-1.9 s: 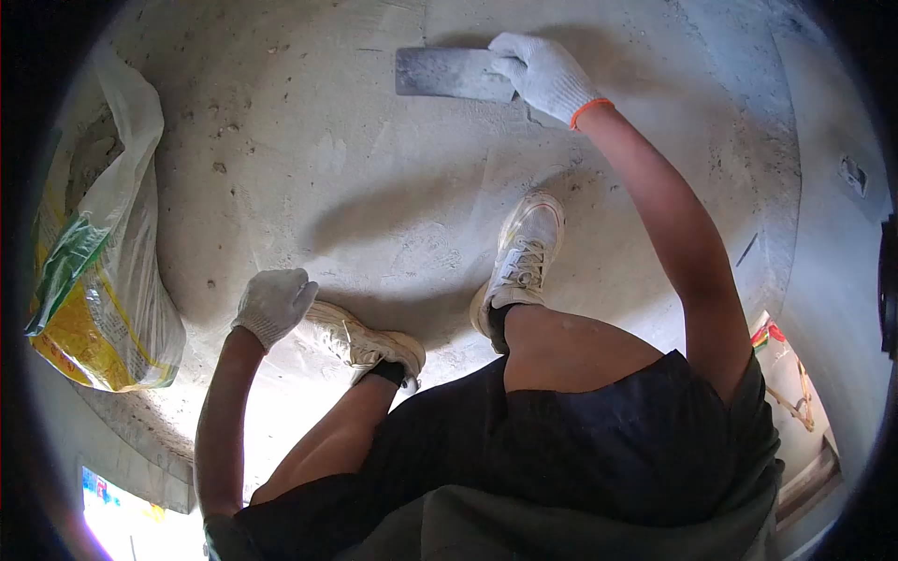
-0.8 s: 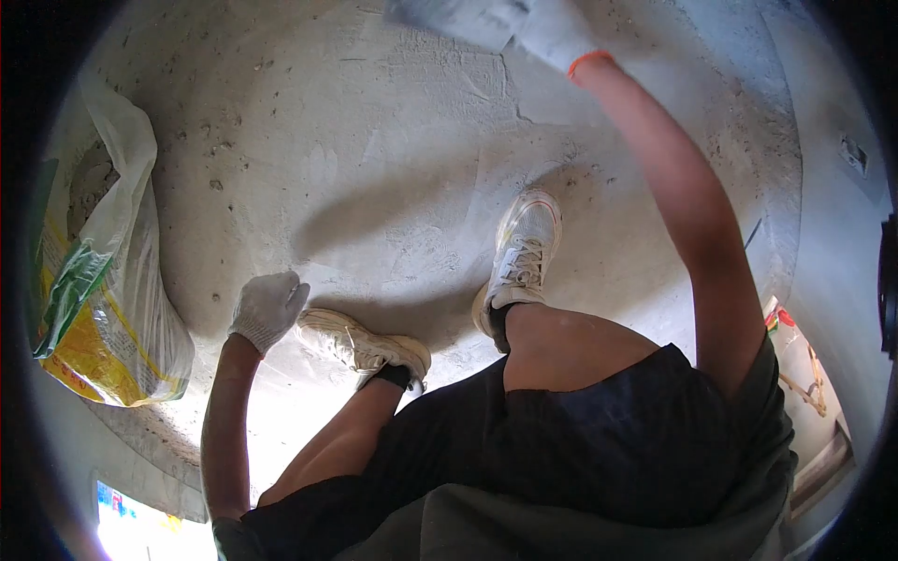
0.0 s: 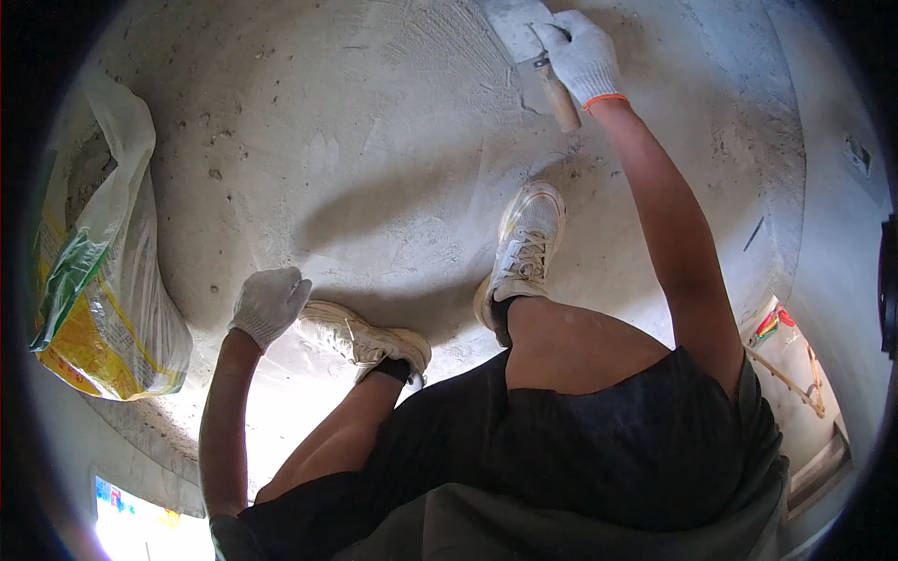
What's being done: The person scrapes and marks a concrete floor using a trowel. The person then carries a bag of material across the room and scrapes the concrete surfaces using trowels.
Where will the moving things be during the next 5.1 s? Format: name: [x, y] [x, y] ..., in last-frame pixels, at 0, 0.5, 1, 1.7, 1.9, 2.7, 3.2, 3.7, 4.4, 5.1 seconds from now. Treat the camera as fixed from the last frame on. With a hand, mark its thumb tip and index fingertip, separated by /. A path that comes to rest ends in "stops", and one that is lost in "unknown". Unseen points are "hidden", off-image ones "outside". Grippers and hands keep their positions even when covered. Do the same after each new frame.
metal trowel with wooden handle: [530, 45] [511, 59] [578, 95] [536, 80] [595, 96] [571, 89] [554, 86] [559, 51] [455, 40] [485, 34]
right hand: [539, 26]/[552, 23] [526, 49]/[535, 46] [586, 104]/[592, 107] [552, 83]/[559, 82] [602, 104]/[606, 108] [604, 97]/[598, 88] [590, 89]/[585, 76] [585, 49]/[581, 44] [483, 27]/[492, 30] [521, 21]/[522, 21]

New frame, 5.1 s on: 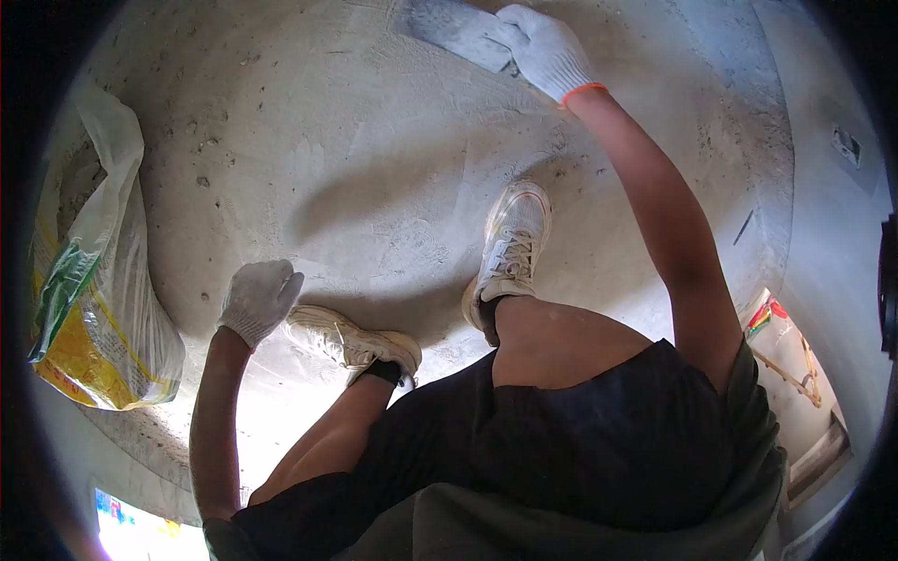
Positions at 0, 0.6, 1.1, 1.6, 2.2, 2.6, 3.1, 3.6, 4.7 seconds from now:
metal trowel with wooden handle: [467, 35] [562, 55] [602, 103] [584, 42] [601, 93] [617, 88] [544, 32] [491, 27] [494, 21]
right hand: [503, 22]/[504, 22] [583, 50]/[581, 44] [613, 113]/[613, 111] [602, 43]/[604, 38] [616, 101]/[612, 98] [634, 95]/[631, 91] [563, 26]/[543, 13] [532, 51]/[519, 28] [530, 43]/[508, 18]

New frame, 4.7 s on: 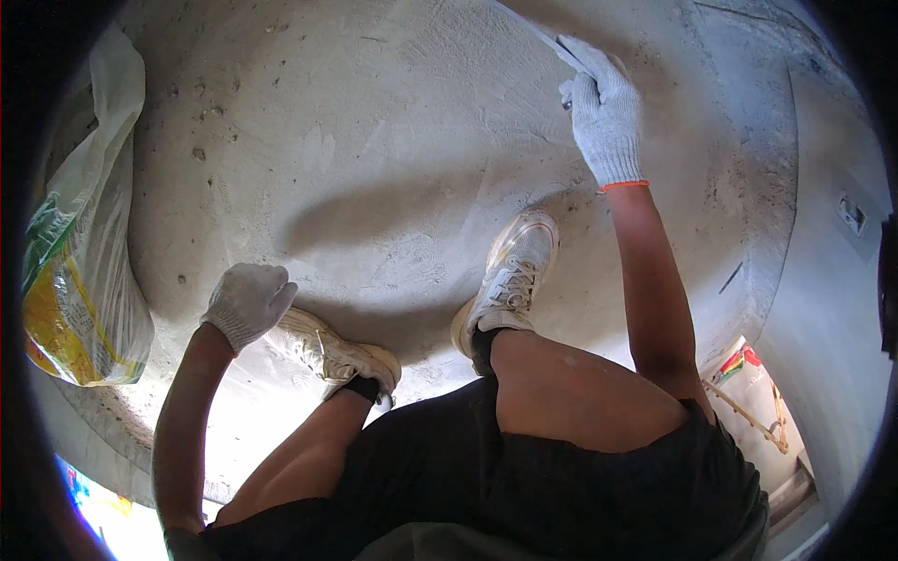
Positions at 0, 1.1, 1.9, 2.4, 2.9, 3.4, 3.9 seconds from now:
metal trowel with wooden handle: [550, 42] [570, 57] [574, 54] [570, 56] [564, 54] [554, 41] [542, 32]
right hand: [581, 72]/[565, 42] [599, 92]/[592, 65] [601, 77]/[592, 65] [590, 78]/[582, 70] [584, 76]/[576, 63] [579, 67]/[573, 54] [576, 61]/[573, 48]

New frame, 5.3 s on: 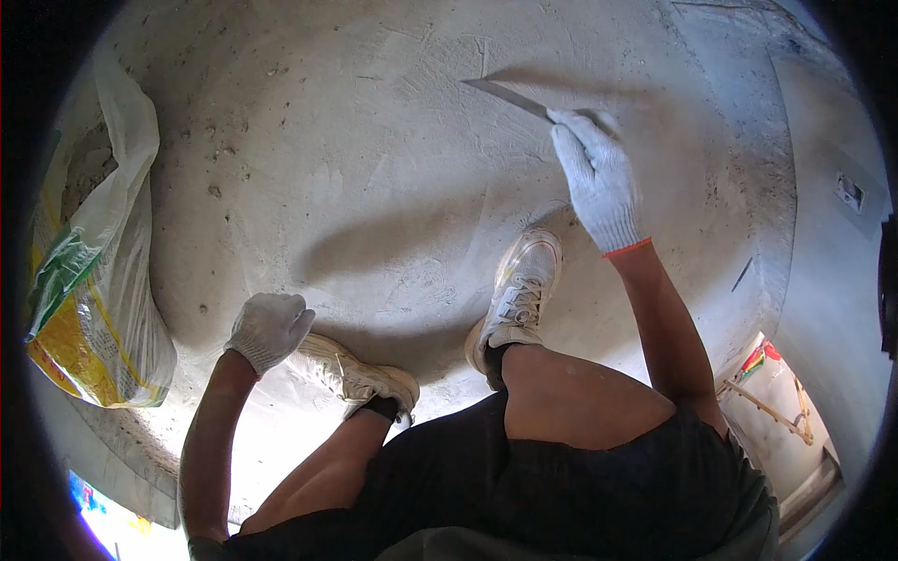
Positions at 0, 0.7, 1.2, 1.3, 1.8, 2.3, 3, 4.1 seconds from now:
metal trowel with wooden handle: [522, 102] [546, 119] [582, 83] [581, 69] [558, 134] [596, 112] [617, 111] [635, 120]
right hand: [561, 134]/[559, 117] [580, 147]/[575, 131] [606, 101]/[598, 87] [611, 90]/[603, 77] [593, 156]/[587, 143] [623, 134]/[618, 121] [639, 131]/[636, 119] [665, 131]/[656, 126]

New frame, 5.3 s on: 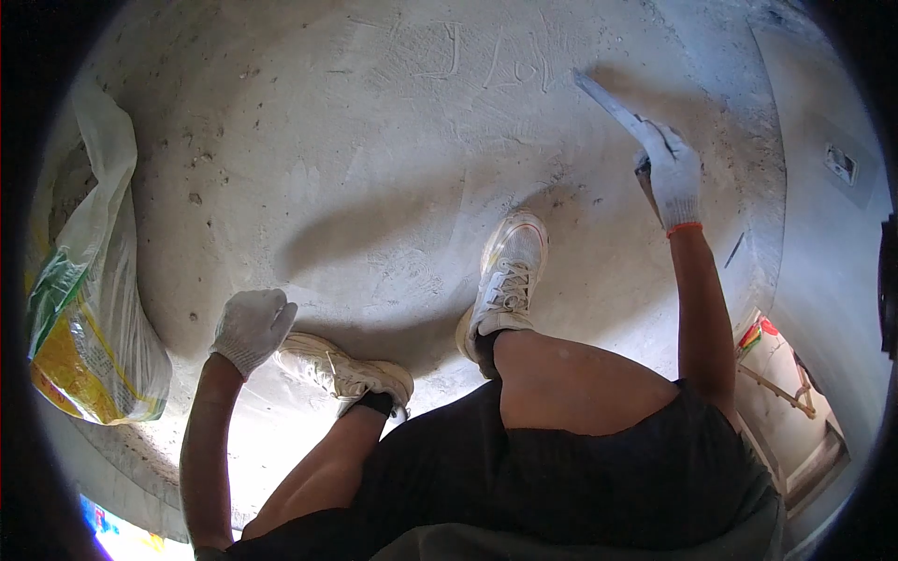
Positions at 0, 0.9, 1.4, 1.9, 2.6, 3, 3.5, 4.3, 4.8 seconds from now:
metal trowel with wooden handle: [620, 114] [512, 16] [509, 20] [531, 8] [545, 22] [523, 23] [508, 17] [441, 30] [453, 62]
right hand: [648, 125]/[639, 122] [534, 30]/[528, 19] [535, 34]/[529, 24] [552, 17]/[548, 15] [571, 34]/[564, 24] [555, 39]/[548, 25] [540, 34]/[539, 24] [478, 37]/[478, 29] [488, 75]/[488, 65]

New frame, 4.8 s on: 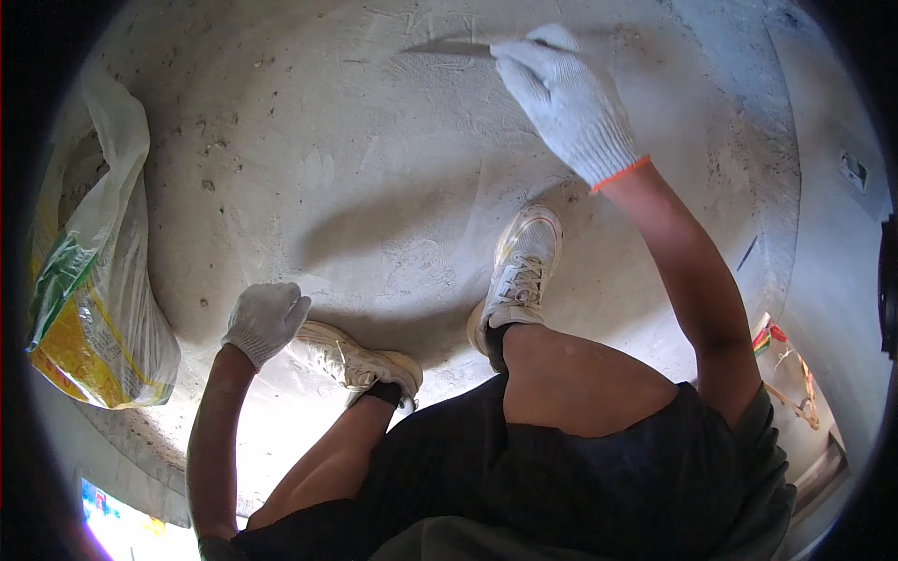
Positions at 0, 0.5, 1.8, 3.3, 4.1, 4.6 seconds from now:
metal trowel with wooden handle: [470, 53] [416, 52] [577, 107] [611, 122] [629, 102] [616, 96]
right hand: [506, 66]/[506, 57] [448, 69]/[453, 62] [607, 116]/[609, 112] [616, 133]/[607, 135] [635, 106]/[633, 106] [620, 102]/[618, 103]

